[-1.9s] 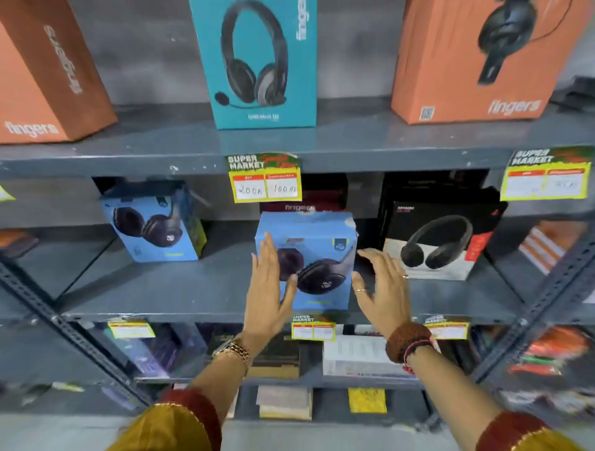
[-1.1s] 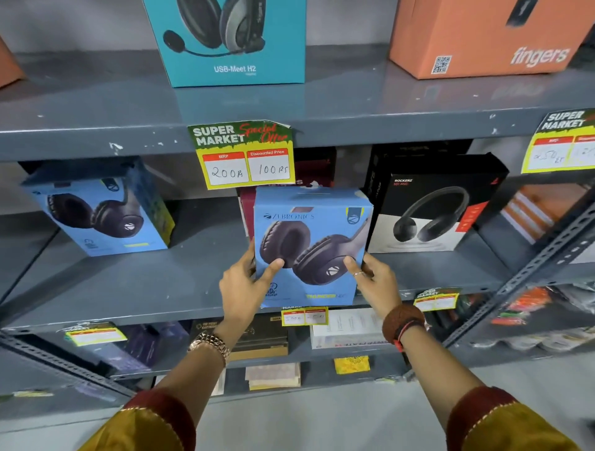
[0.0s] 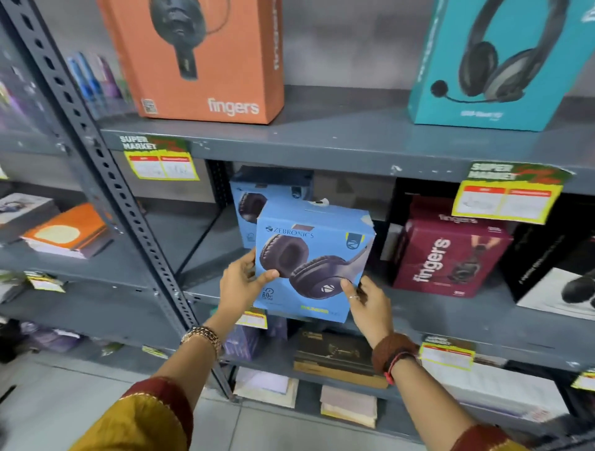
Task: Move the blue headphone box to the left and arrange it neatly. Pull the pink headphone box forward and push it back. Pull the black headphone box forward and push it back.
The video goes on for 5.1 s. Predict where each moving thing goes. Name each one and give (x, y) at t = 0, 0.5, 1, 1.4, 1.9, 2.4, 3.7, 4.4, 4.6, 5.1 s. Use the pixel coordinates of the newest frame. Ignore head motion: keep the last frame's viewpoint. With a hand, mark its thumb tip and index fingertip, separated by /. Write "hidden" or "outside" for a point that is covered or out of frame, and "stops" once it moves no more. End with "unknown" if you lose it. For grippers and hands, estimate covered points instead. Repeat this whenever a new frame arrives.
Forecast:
blue Zebronics headphone box: (310, 262) (264, 236) (263, 235) stops
pink Fingers headphone box: (450, 251) (450, 251) (450, 251) (450, 251) (450, 251) (465, 261) (358, 260) (349, 259) stops
left hand: (282, 269)/(269, 249) (241, 253)/(232, 240) (240, 255)/(229, 243) (277, 287)/(262, 280) (403, 269)/(386, 261) (430, 257)/(410, 244) (325, 283)/(317, 275) (372, 322)/(349, 307) (425, 331)/(402, 315) (555, 299)/(520, 279)
right hand: (339, 278)/(346, 287) (298, 253)/(302, 260) (309, 258)/(314, 248) (412, 296)/(409, 290) (494, 269)/(503, 261) (498, 261)/(493, 260) (397, 275)/(396, 259) (504, 308)/(496, 292) (580, 325)/(569, 310) outside

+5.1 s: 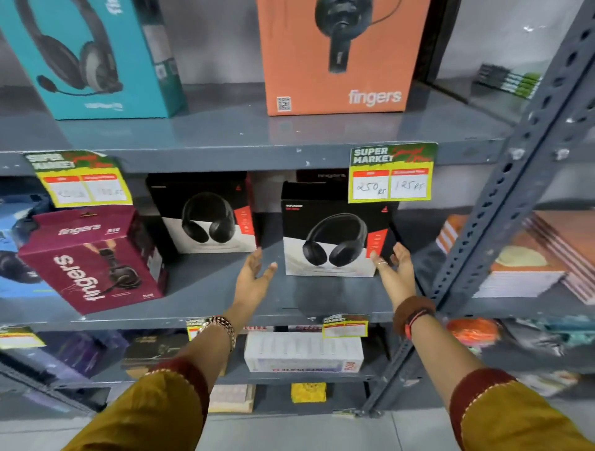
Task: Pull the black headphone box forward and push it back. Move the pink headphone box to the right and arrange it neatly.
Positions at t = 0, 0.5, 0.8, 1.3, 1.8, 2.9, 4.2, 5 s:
pink Fingers headphone box: (96, 260) (96, 260) (96, 260) (96, 260) (96, 260) (96, 260) (85, 333) (319, 284)
black and white headphone box: (335, 232) (332, 234) (333, 248) (320, 277) (237, 267) (200, 250) stops
left hand: (275, 266)/(261, 252) (303, 242)/(291, 233) (299, 250)/(290, 252) (276, 281)/(269, 277) (200, 280)/(188, 263) (116, 318)/(107, 296) outside (252, 282)/(276, 274)
right hand: (372, 257)/(392, 245) (370, 245)/(370, 239) (373, 254)/(373, 251) (364, 278)/(365, 282) (283, 272)/(283, 268) (218, 308)/(228, 301) (115, 324)/(124, 297) (372, 288)/(372, 276)

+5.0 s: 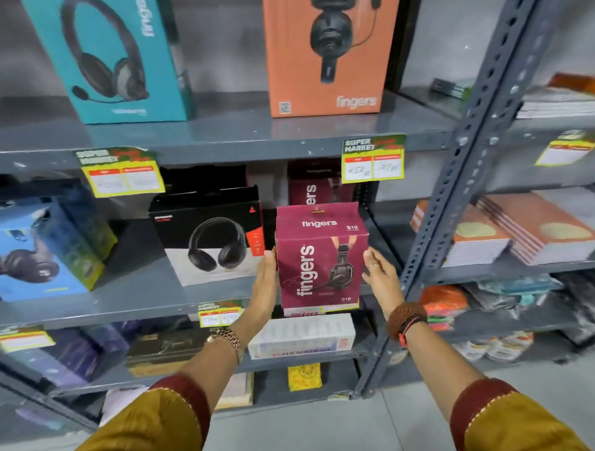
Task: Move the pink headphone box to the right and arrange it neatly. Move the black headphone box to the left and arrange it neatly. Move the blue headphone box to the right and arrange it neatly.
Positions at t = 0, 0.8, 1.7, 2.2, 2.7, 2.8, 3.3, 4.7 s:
blue Zebronics headphone box: (37, 255) (37, 255) (37, 255) (37, 255) (37, 255) (37, 255) (37, 255) (17, 251)
pink Fingers headphone box: (320, 258) (333, 229) (337, 228) stops
black and white headphone box: (210, 239) (210, 239) (210, 239) (210, 239) (196, 236) (191, 236) (189, 235) (141, 238)
left hand: (269, 252)/(288, 245) (304, 219)/(305, 225) (184, 263)/(188, 264) (130, 228)/(152, 233) (124, 228)/(147, 226) (121, 227)/(146, 225) (124, 227)/(143, 229) outside
right hand: (364, 253)/(363, 247) (378, 223)/(374, 224) (312, 247)/(301, 251) (261, 216)/(265, 218) (250, 217)/(257, 224) (248, 217)/(255, 225) (249, 219)/(255, 225) (29, 238)/(59, 246)

